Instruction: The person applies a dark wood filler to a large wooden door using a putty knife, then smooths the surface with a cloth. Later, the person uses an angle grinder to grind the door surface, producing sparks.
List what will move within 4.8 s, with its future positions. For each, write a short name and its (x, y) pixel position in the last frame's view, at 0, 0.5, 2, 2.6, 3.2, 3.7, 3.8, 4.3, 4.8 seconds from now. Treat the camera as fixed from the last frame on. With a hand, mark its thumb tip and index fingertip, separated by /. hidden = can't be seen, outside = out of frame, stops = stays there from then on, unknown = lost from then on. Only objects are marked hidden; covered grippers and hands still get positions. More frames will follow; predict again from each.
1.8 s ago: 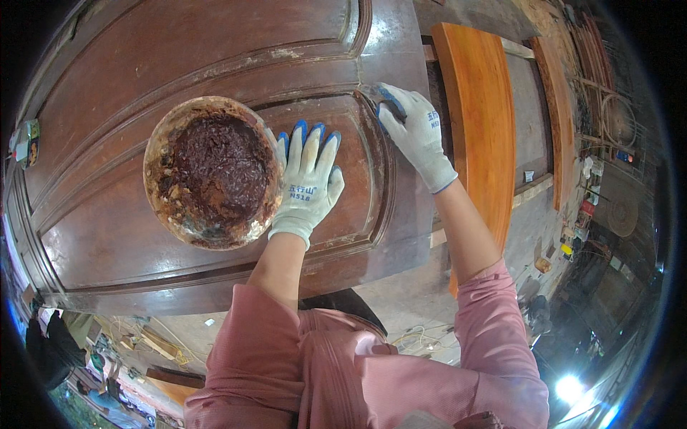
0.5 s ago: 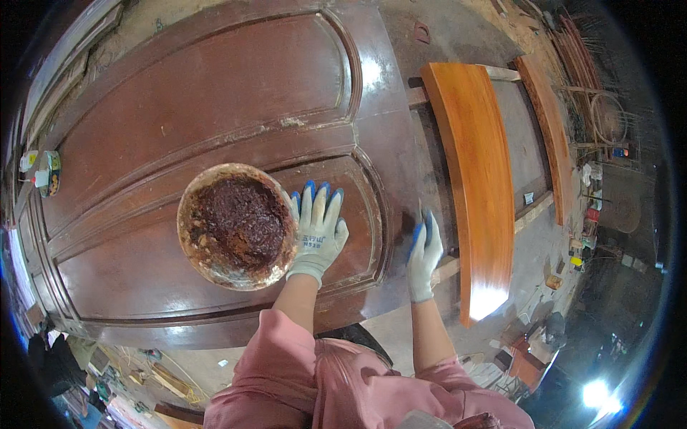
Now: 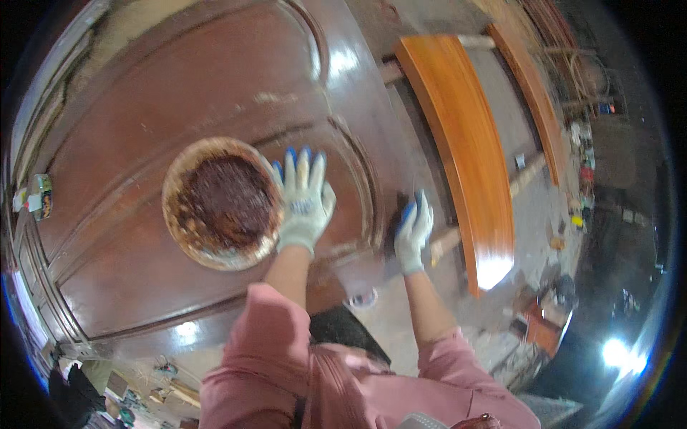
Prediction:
round bowl of dark wood filler: (223, 204) (223, 204) (223, 204) (223, 204) (221, 210) (219, 213) (217, 220) (215, 223) (217, 231)
small metal putty knife: (416, 193) (451, 197) (489, 167) (492, 125) (433, 35) outside outside outside outside
left hand: (323, 185)/(319, 155) (317, 170)/(314, 140) (295, 177)/(272, 155) (383, 163)/(353, 157) (274, 225)/(263, 220) (260, 202)/(253, 215) (256, 204)/(251, 218) (252, 202)/(255, 220) (254, 210)/(253, 223)
right hand: (411, 206)/(418, 191) (457, 205)/(454, 194) (491, 164)/(482, 164) (491, 121)/(488, 122) (434, 33)/(430, 35) outside outside outside outside

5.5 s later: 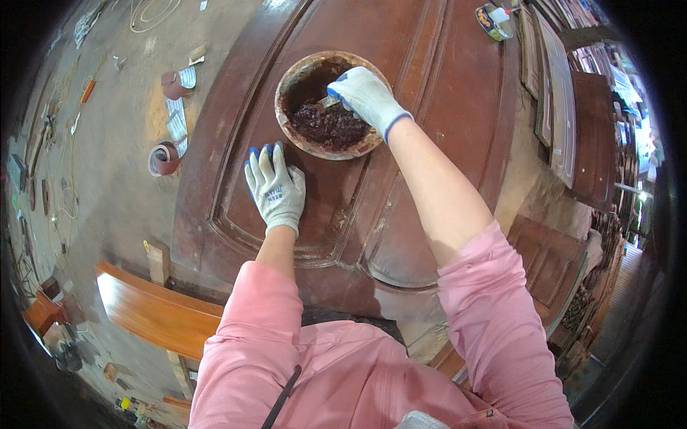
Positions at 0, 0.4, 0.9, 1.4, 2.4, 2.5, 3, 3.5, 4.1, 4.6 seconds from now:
small metal putty knife: (328, 102) (317, 99) (325, 95) (326, 92) (410, 139) (404, 143) (391, 150) (393, 148) (399, 147) (386, 156)
right hand: (331, 92)/(335, 97) (321, 84)/(324, 81) (323, 89)/(320, 93) (343, 76)/(343, 89) (411, 142)/(409, 137) (409, 147)/(407, 142) (390, 165)/(391, 152) (394, 164)/(395, 152) (393, 163)/(395, 150) (389, 168)/(391, 155)

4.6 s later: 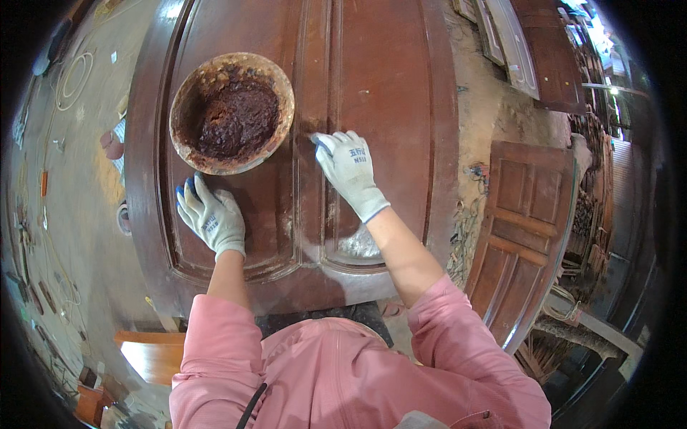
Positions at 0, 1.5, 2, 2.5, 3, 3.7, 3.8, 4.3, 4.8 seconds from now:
round bowl of dark wood filler: (232, 114) (220, 105) (222, 129) (226, 364) (231, 373) (217, 343) (216, 338) (198, 296) (188, 291)
small metal putty knife: (313, 138) (233, 128) (245, 150) (244, 347) (239, 365) (227, 339) (227, 335) (211, 294) (190, 282)
small worn piece of sandpaper: hidden hidden hidden hidden hidden (181, 285) (178, 295) (182, 328) hidden
left hand: (217, 192)/(196, 174) (188, 158)/(192, 150) (217, 164)/(228, 155) (240, 340)/(238, 329) (251, 346)/(248, 339) (247, 326)/(247, 324) (245, 323)/(247, 321) (228, 283)/(232, 283) (241, 301)/(238, 299)
right hand: (320, 150)/(319, 135) (391, 338)/(392, 336) (399, 316)/(397, 314) (446, 224)/(450, 213) (224, 259)/(203, 252) (189, 289)/(173, 282) (191, 301)/(174, 293) (187, 332)/(172, 318) (196, 327)/(179, 320)

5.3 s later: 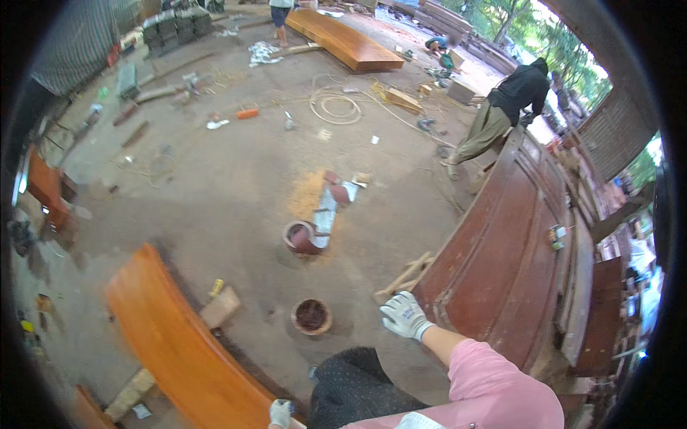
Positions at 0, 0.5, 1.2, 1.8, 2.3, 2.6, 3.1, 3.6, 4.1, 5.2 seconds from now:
left hand: (285, 399)/(285, 400) (222, 377)/(213, 368) (258, 137)/(263, 141) (329, 65)/(333, 71) (379, 47)/(382, 53) (397, 40)/(399, 46) (426, 38)/(428, 44) (447, 47)/(449, 51) (451, 49)/(453, 53) (447, 41)/(446, 45)
right hand: (383, 322)/(384, 310) (381, 325)/(383, 316) (262, 149)/(266, 146) (328, 70)/(332, 74) (378, 57)/(381, 61) (392, 52)/(394, 54) (421, 48)/(425, 49) (443, 52)/(445, 53) (447, 53)/(445, 55) (442, 47)/(440, 48)

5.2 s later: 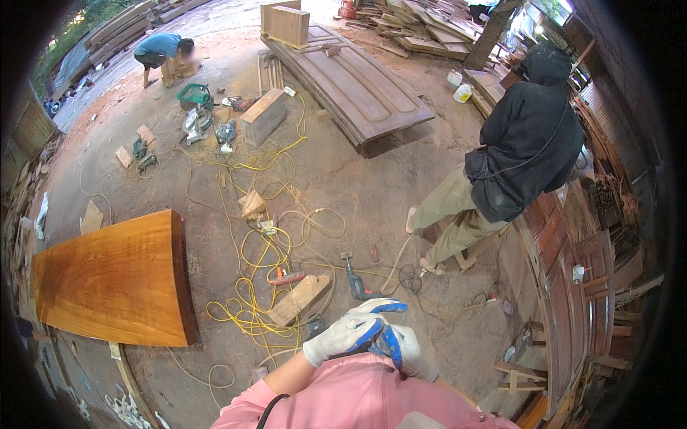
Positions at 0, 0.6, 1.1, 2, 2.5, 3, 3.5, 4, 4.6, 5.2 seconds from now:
small worn piece of sandpaper: hidden hidden (350, 291) (311, 75) (305, 38) (267, 27) hidden hidden (256, 47) (255, 46)
left hand: (380, 328)/(393, 332) (386, 322)/(395, 328) (337, 277)/(355, 280) (334, 72)/(341, 84) (302, 28)/(308, 37) (266, 25)/(267, 31) (268, 19)/(270, 22) (257, 44)/(258, 46) (255, 45)/(257, 49) (252, 46)/(253, 51)
right hand: (379, 338)/(373, 342) (385, 331)/(375, 317) (346, 287)/(334, 289) (338, 83)/(332, 88) (308, 43)/(303, 45) (301, 25)/(301, 29) (309, 29)/(307, 31) (271, 46)/(270, 51) (265, 61)/(275, 58) (260, 64)/(267, 62)

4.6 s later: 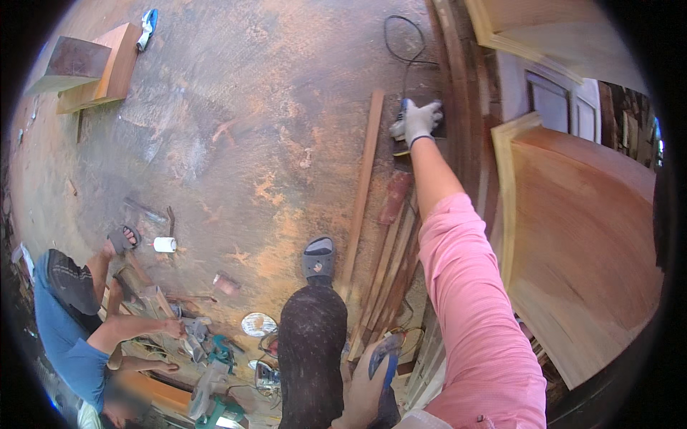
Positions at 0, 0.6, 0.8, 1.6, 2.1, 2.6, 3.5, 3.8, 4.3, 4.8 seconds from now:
corded angle grinder: (404, 131) (390, 114) (366, 151) outside outside outside (435, 415) outside outside outside
small worn piece of sandpaper: (391, 341) (390, 342) (366, 337) hidden hidden hidden hidden hidden hidden hidden
left hand: (389, 355)/(391, 340) (377, 339)/(374, 319) (370, 351)/(361, 325) outside unknown
right hand: (401, 100)/(438, 105) (381, 113)/(406, 101) (358, 159)/(368, 134) outside outside outside outside/(433, 407) outside/(443, 423) outside outside

